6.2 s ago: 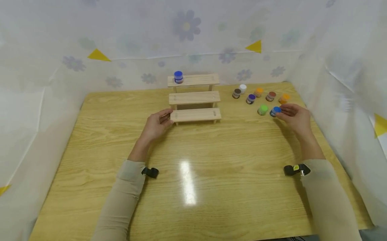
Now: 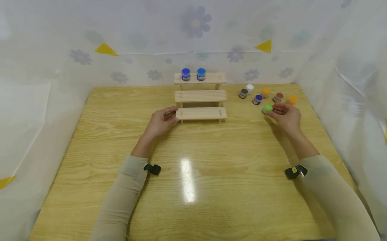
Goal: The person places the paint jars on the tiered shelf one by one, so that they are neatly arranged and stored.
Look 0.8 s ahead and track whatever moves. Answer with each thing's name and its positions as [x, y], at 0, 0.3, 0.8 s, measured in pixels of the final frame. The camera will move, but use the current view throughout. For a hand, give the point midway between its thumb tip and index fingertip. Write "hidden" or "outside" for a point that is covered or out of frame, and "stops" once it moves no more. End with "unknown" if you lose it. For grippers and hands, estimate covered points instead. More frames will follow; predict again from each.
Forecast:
green paint jar: [267, 109] [265, 108] [253, 109]
right hand: [272, 108] [269, 106] [257, 107]

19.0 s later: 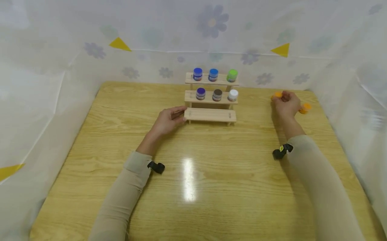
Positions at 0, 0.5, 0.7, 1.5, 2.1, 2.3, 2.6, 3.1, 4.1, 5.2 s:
yellow-orange paint jar: [278, 96] [267, 97] [259, 98] [235, 107] [207, 111] [202, 112] stops
right hand: [280, 93] [269, 94] [262, 96] [238, 105] [209, 110] [204, 111] [201, 111] [214, 112] [307, 107] [305, 107]

